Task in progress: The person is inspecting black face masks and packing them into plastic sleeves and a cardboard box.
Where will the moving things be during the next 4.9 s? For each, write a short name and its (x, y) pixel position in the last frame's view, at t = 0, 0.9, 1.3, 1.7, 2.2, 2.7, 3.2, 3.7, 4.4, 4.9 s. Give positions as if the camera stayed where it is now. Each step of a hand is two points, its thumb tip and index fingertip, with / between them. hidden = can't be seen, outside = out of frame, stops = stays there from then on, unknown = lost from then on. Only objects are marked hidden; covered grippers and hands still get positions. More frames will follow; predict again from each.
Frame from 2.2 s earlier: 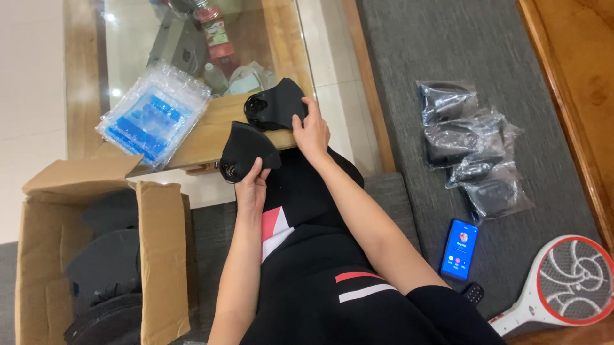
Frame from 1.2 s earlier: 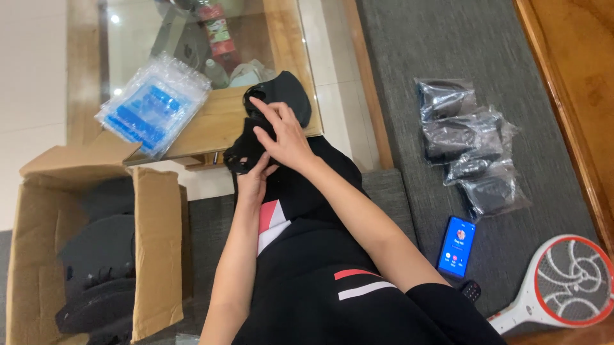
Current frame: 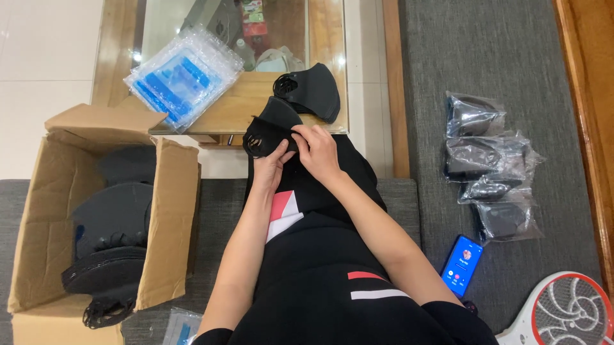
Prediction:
black face mask: (274, 131) (307, 87) (308, 87) (305, 87) hidden hidden hidden hidden hidden hidden
black face mask: hidden hidden hidden hidden hidden (268, 130) (290, 90) (307, 89) hidden hidden
right hand: (295, 134)/(292, 130) (325, 100)/(335, 89) (326, 100)/(339, 88) (320, 102)/(331, 86) (280, 113)/(274, 102) (292, 134)/(289, 127) (310, 100)/(312, 94) (331, 97)/(336, 89) (299, 106)/(297, 85) (300, 102)/(299, 85)

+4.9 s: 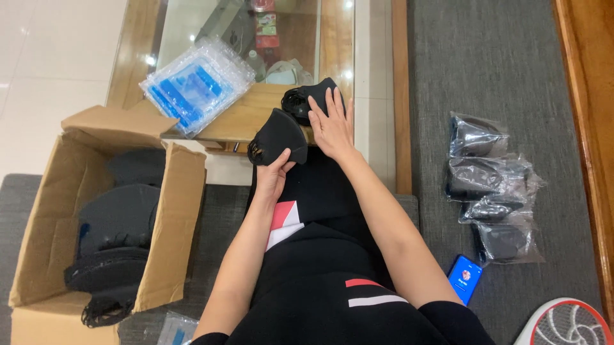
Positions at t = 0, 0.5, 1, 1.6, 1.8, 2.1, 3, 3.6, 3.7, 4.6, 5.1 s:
black face mask: hidden hidden hidden (282, 134) (317, 97) (317, 102) (314, 101) hidden hidden hidden hidden
left hand: (290, 150)/(276, 136) (298, 151)/(289, 136) (292, 151)/(285, 137) (288, 151)/(275, 139) (282, 150)/(271, 139) (285, 150)/(272, 137) (287, 149)/(273, 135) (287, 149)/(278, 138) (286, 148)/(279, 139) (286, 147)/(283, 145) (286, 148)/(281, 146)
right hand: (309, 114)/(309, 97) (295, 132)/(289, 111) (289, 143)/(288, 137) (308, 127)/(302, 122) (334, 111)/(338, 105) (337, 113)/(345, 104) (331, 116)/(335, 103) (304, 138)/(310, 121) (296, 149)/(302, 127) (430, 234)/(424, 222) (505, 297)/(507, 293)

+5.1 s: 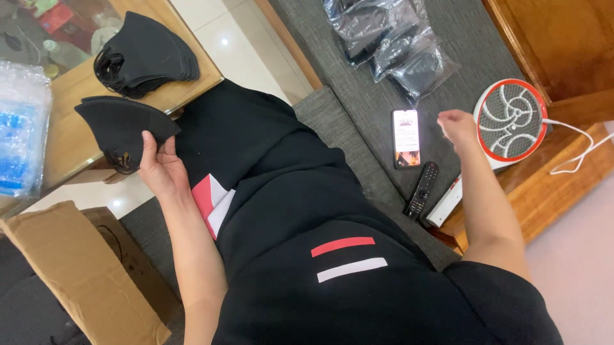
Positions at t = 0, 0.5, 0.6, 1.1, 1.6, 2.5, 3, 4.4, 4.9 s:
stack of black face masks: (123, 129) (127, 124) (128, 125) (122, 137) (130, 139) (117, 134) (114, 134) (133, 130) (135, 141)
black face mask: hidden hidden hidden hidden (133, 135) (117, 56) (121, 58) hidden hidden
left hand: (144, 131)/(138, 131) (147, 132)/(133, 126) (143, 128)/(140, 129) (154, 126)/(144, 123) (155, 132)/(147, 130) (133, 138)/(123, 134) (128, 136)/(117, 132) (154, 130)/(151, 134) (164, 131)/(154, 126)
right hand: (439, 119)/(439, 114) (286, 66)/(276, 64) (219, 75)/(209, 69) (108, 101)/(85, 97) (148, 126)/(134, 115) (157, 59)/(156, 41) (161, 66)/(157, 33) (156, 115)/(137, 89) (129, 115)/(99, 94)

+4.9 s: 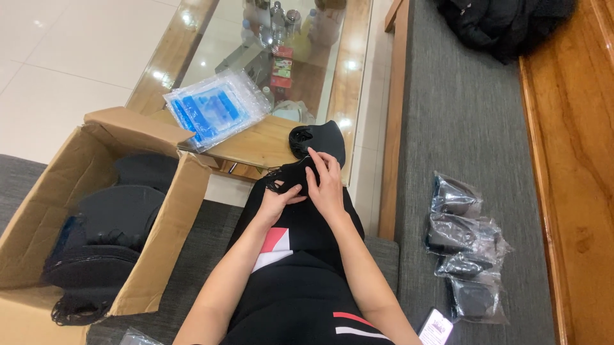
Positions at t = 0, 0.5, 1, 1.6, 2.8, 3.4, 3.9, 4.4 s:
stack of black face masks: (290, 177) (289, 179) (287, 168) stops
black face mask: hidden hidden (284, 172) (285, 172) (318, 140) hidden hidden hidden
left hand: (304, 185)/(300, 177) (303, 185)/(299, 176) (303, 180)/(295, 176) (300, 180)/(295, 173) (292, 178)/(285, 166) (297, 174)/(293, 172) (302, 174)/(301, 172) (297, 174)/(296, 172)
right hand: (309, 167)/(309, 148) (310, 170)/(309, 164) (306, 181)/(304, 175) (305, 169)/(305, 166) (326, 149)/(344, 138) (302, 164)/(310, 146) (304, 159)/(300, 145) (305, 167)/(307, 160)

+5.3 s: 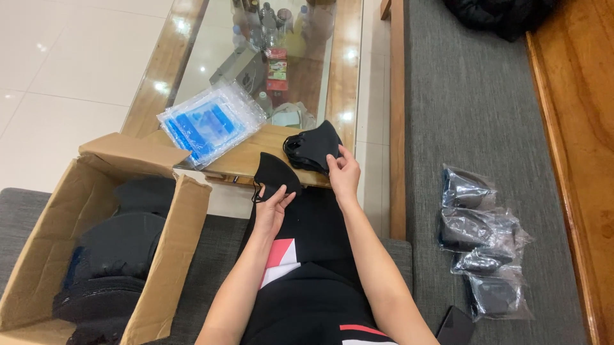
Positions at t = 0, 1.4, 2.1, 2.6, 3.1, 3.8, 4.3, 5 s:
black face mask: hidden hidden (280, 173) (282, 173) (314, 141) (314, 143) (314, 144) hidden
right hand: (330, 157)/(339, 148) (298, 175)/(305, 159) (295, 188)/(290, 177) (300, 173)/(299, 170) (330, 153)/(334, 147) (331, 158)/(339, 148) (329, 158)/(335, 150) (296, 179)/(299, 171)

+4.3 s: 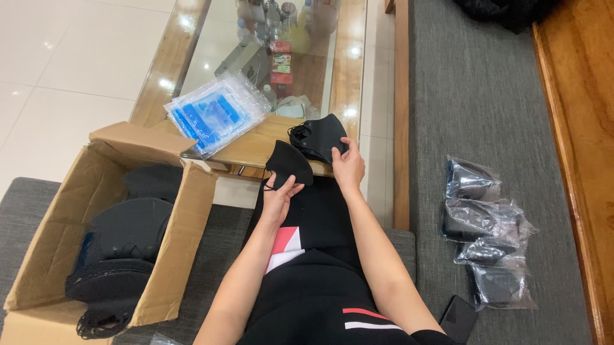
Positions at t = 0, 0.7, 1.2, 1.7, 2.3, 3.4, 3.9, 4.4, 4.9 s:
left hand: (295, 176)/(290, 169) (296, 175)/(292, 170) (289, 174)/(288, 172) (290, 174)/(289, 166) (296, 171)/(293, 163) (311, 150)/(328, 125) (308, 153)/(328, 126) (303, 156)/(330, 129) (318, 157)/(314, 120)
right hand: (335, 150)/(341, 142) (303, 170)/(306, 162) (300, 166)/(296, 162) (338, 149)/(345, 147) (325, 150)/(345, 140) (326, 157)/(328, 140) (330, 158)/(331, 142) (330, 159)/(329, 146) (334, 156)/(334, 143)

